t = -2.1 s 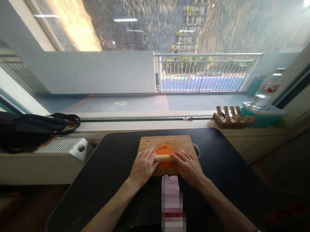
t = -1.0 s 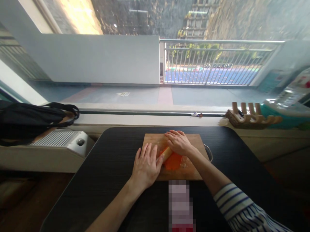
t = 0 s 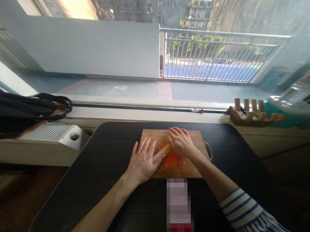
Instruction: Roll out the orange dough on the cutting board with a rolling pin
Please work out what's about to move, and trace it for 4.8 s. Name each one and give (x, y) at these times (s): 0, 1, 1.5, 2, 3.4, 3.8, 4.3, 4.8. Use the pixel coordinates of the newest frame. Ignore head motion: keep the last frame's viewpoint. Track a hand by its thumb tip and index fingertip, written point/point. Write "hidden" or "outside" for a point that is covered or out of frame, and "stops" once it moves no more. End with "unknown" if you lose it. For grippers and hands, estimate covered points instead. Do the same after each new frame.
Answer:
wooden rolling pin: (164, 151) (164, 147) (162, 144) (163, 148) (170, 154) (170, 152) (169, 149) (169, 148)
left hand: (163, 156)/(155, 142) (158, 146)/(154, 137) (154, 137)/(153, 131) (156, 145)/(154, 137) (165, 146)/(159, 137) (164, 141)/(159, 133) (163, 136)/(159, 129) (165, 133)/(160, 128)
right hand: (170, 137)/(167, 133) (170, 135)/(169, 131) (170, 135)/(169, 133) (171, 149)/(172, 138) (180, 147)/(178, 142) (180, 145)/(178, 140) (180, 144)/(179, 139) (181, 142)/(179, 138)

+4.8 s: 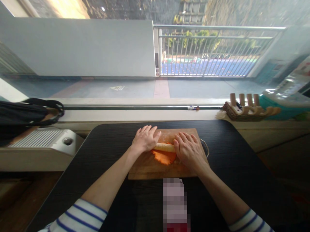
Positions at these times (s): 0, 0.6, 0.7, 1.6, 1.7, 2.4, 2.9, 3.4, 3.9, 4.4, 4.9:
wooden rolling pin: (165, 148) (165, 145) (165, 144) (166, 142) (166, 141) (165, 147) (165, 156) (166, 163) (164, 160) (166, 162) (164, 156)
left hand: (160, 132)/(156, 127) (161, 128)/(158, 124) (162, 128)/(158, 124) (162, 123)/(159, 122) (162, 123)/(159, 123) (159, 133)/(158, 133) (160, 160)/(157, 145) (161, 172)/(155, 165) (159, 160)/(156, 146) (162, 170)/(155, 164) (160, 161)/(152, 149)
right hand: (176, 141)/(174, 137) (177, 138)/(176, 136) (177, 138)/(176, 136) (178, 133)/(178, 131) (179, 133)/(178, 132) (177, 142)/(176, 137) (174, 160)/(174, 149) (176, 164)/(171, 155) (174, 161)/(173, 147) (175, 165)/(173, 156) (171, 150)/(168, 140)

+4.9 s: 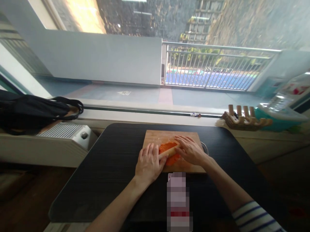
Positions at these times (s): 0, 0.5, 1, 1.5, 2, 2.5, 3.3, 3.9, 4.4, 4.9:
wooden rolling pin: (169, 153) (168, 151) (167, 151) (167, 150) (168, 151) (168, 151) (166, 149) (165, 148) (161, 145) (160, 144)
left hand: (166, 156)/(159, 146) (165, 151)/(158, 143) (162, 149)/(158, 145) (162, 148)/(158, 140) (162, 150)/(160, 143) (161, 149)/(159, 142) (159, 145)/(157, 140) (158, 141)/(155, 137) (154, 132)/(152, 133) (154, 131)/(152, 131)
right hand: (176, 148)/(173, 140) (172, 143)/(170, 138) (173, 143)/(170, 138) (172, 140)/(171, 135) (174, 143)/(173, 138) (174, 143)/(173, 136) (173, 140)/(172, 135) (171, 138)/(170, 133) (168, 132)/(167, 129) (168, 132)/(167, 129)

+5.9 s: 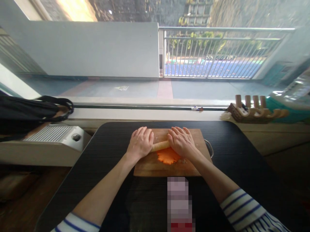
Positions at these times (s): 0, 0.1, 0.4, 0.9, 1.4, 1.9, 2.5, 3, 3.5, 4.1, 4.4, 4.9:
wooden rolling pin: (161, 146) (162, 147) (164, 150) (168, 156) (170, 163) (168, 155) stops
left hand: (152, 134)/(151, 132) (153, 137)/(153, 133) (157, 144)/(155, 137) (160, 155)/(157, 143) (165, 170)/(161, 153) (162, 156)/(159, 142) (164, 153)/(160, 141) stops
right hand: (170, 134)/(168, 132) (171, 137)/(169, 132) (172, 143)/(171, 135) (177, 155)/(174, 144) (183, 170)/(179, 157) (178, 155)/(174, 145) (180, 158)/(176, 147) (182, 164)/(177, 149) (179, 161)/(176, 148) (180, 161)/(175, 147) (178, 161)/(175, 148) (178, 159)/(175, 149)

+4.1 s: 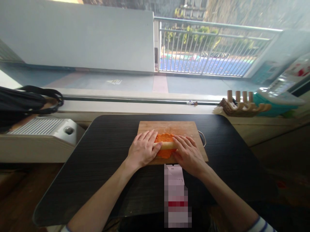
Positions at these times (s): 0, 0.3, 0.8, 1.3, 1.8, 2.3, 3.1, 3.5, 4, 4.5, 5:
wooden rolling pin: (166, 146) (165, 146) (166, 145) (165, 144) (166, 150) (167, 137) (165, 143) (162, 146) (175, 134) (177, 132) (167, 137)
left hand: (161, 143)/(158, 133) (161, 144)/(157, 133) (160, 144)/(156, 134) (160, 141)/(156, 131) (160, 140)/(158, 130) (166, 120)/(161, 115) (161, 128)/(160, 124) (153, 141)/(153, 133) (158, 137)/(156, 136) (158, 136)/(155, 139) (152, 138)/(149, 146)
right hand: (176, 150)/(171, 138) (174, 150)/(171, 138) (174, 149)/(170, 139) (173, 137)/(173, 129) (172, 157)/(175, 142) (176, 131)/(177, 127) (170, 150)/(172, 138) (171, 151)/(169, 142) (188, 144)/(186, 136) (189, 143)/(187, 136) (180, 146)/(178, 138)

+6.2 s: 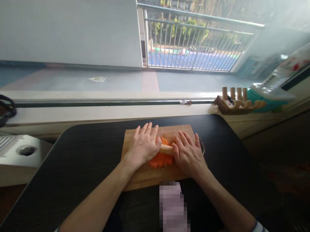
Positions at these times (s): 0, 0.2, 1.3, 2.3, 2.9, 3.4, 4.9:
wooden rolling pin: (165, 149) (165, 148) (164, 152) (163, 147) (163, 146) (162, 143) (166, 152)
left hand: (158, 137)/(156, 126) (159, 135)/(156, 125) (157, 141)/(157, 131) (158, 136)/(157, 126) (159, 135)/(157, 126) (159, 132)/(158, 123) (164, 156)/(159, 141)
right hand: (173, 145)/(173, 135) (174, 142)/(174, 134) (172, 153)/(173, 140) (170, 140)/(171, 131) (170, 140)/(171, 131) (168, 137)/(170, 127) (174, 144)/(172, 133)

